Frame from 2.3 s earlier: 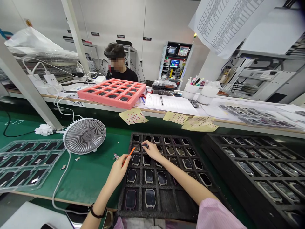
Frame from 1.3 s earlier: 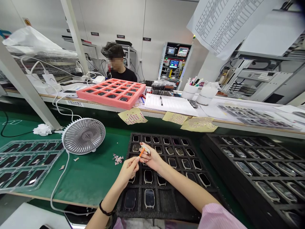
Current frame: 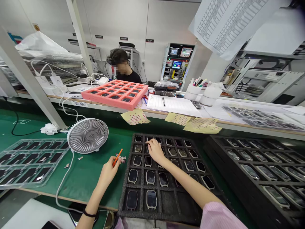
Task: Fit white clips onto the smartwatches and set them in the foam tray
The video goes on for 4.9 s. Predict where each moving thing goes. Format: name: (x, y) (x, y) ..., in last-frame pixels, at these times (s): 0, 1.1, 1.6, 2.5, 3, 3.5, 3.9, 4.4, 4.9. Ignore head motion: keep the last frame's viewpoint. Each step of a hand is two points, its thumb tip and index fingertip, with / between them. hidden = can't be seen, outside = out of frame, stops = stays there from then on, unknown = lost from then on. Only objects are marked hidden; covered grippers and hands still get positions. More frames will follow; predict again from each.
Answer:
orange pry stick: (118, 157) (137, 154) (140, 156) (142, 156) (143, 156) (143, 157) (133, 152) (120, 151) (120, 158)
smartwatch case: (138, 148) (143, 149) (144, 151) (146, 151) (147, 153) (148, 154) (144, 155) (144, 148) (139, 147)
left hand: (122, 159)/(120, 163) (137, 159)/(137, 163) (140, 159)/(143, 165) (141, 161)/(143, 167) (142, 162)/(144, 168) (143, 163)/(147, 166) (140, 157)/(138, 163) (126, 155)/(124, 163) (123, 159)/(122, 164)
right hand: (148, 145)/(144, 145) (140, 143)/(141, 146) (140, 144)/(142, 147) (142, 144)/(146, 149) (143, 145)/(147, 152) (143, 146)/(149, 155) (142, 150)/(144, 150) (146, 144)/(145, 143) (140, 147)/(139, 144)

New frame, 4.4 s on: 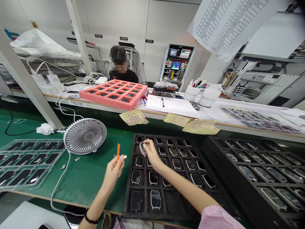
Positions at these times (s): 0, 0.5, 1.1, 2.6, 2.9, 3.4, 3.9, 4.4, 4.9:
orange pry stick: (118, 152) (118, 159) (122, 159) (136, 158) (132, 154) (120, 159) (124, 159) (138, 158) (149, 162)
left hand: (124, 156)/(121, 165) (121, 160)/(120, 166) (124, 161)/(125, 164) (136, 161)/(137, 168) (138, 159)/(133, 166) (123, 161)/(122, 166) (127, 161)/(125, 165) (138, 163)/(138, 168) (148, 165)/(149, 173)
right hand: (144, 145)/(144, 144) (138, 148)/(137, 145) (136, 161)/(136, 156) (140, 150)/(142, 155) (136, 155)/(136, 152) (137, 158)/(136, 156) (149, 160)/(147, 153) (147, 158)/(145, 155) (151, 151)/(150, 154)

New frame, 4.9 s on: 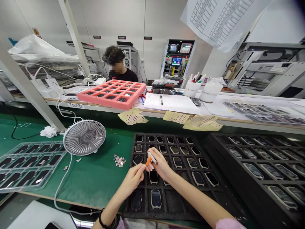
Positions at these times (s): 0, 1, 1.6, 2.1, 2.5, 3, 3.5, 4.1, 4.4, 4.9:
orange pry stick: (148, 162) (129, 154) (119, 158) (152, 163) (154, 163) (153, 162) (152, 163) (147, 157) (143, 159) (120, 159)
smartwatch case: hidden hidden (164, 161) (160, 159) (159, 159) (159, 158) (158, 157) (158, 162) (153, 165) (165, 161)
left hand: (146, 165)/(148, 173) (135, 158)/(132, 164) (122, 159)/(121, 161) (149, 166)/(149, 175) (152, 165)/(152, 176) (152, 165)/(152, 174) (150, 166)/(152, 176) (148, 162)/(149, 171) (148, 162)/(146, 171) (122, 160)/(122, 163)
right hand: (150, 150)/(149, 153) (151, 152)/(151, 150) (165, 158)/(162, 157) (159, 152)/(157, 154) (156, 151)/(156, 155) (156, 149)/(156, 154) (154, 151)/(155, 154) (154, 152)/(155, 155) (153, 156)/(152, 155) (167, 155)/(165, 154)

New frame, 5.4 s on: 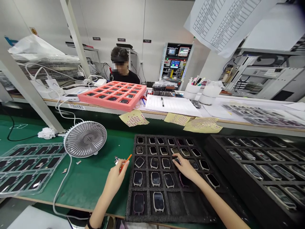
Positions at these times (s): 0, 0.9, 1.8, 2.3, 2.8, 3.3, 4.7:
orange pry stick: (127, 161) (158, 168) (157, 167) (139, 162) (121, 160) (127, 160) (166, 164)
smartwatch case: (176, 160) (162, 163) (161, 165) (166, 161) (177, 163) stops
smartwatch case: (193, 165) (193, 165) (193, 165) (193, 165) (193, 165) (192, 162) (174, 162)
left hand: (128, 163)/(128, 165) (156, 171)/(157, 181) (155, 170)/(156, 179) (144, 164)/(139, 172) (125, 161)/(123, 159) (130, 161)/(129, 160) (165, 167)/(166, 176)
right hand: (174, 159)/(172, 156) (159, 154)/(159, 157) (158, 156)/(159, 158) (166, 155)/(165, 154) (179, 158)/(176, 158) (191, 159)/(191, 158) (168, 152)/(168, 155)

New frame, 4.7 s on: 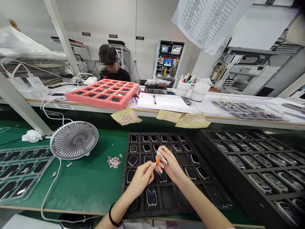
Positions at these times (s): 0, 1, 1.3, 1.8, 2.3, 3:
orange pry stick: (158, 161) (156, 161) (156, 161) (151, 159) (115, 159) (136, 160)
smartwatch case: (162, 158) (160, 158) (161, 159) (158, 166) (183, 157) (183, 158)
left hand: (156, 163)/(158, 172) (155, 163)/(157, 173) (156, 164)/(160, 172) (155, 161)/(152, 170) (118, 160)/(117, 164) (137, 163)/(138, 168)
right hand: (159, 149)/(160, 152) (156, 149)/(158, 154) (157, 151)/(159, 154) (155, 156)/(154, 155) (182, 153)/(182, 154) (188, 150)/(188, 151)

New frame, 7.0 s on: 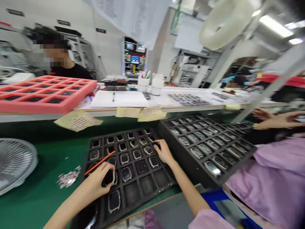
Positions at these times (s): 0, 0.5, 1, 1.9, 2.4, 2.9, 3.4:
stack of smartwatch cases: (110, 177) (119, 175) (126, 174) (145, 165) (142, 168) (128, 180) (117, 177)
right hand: (156, 146)/(154, 143) (156, 145)/(155, 141) (156, 145)/(155, 141) (158, 147)/(155, 145) (158, 149)/(155, 146) (124, 189)/(124, 172) (115, 171)/(112, 167)

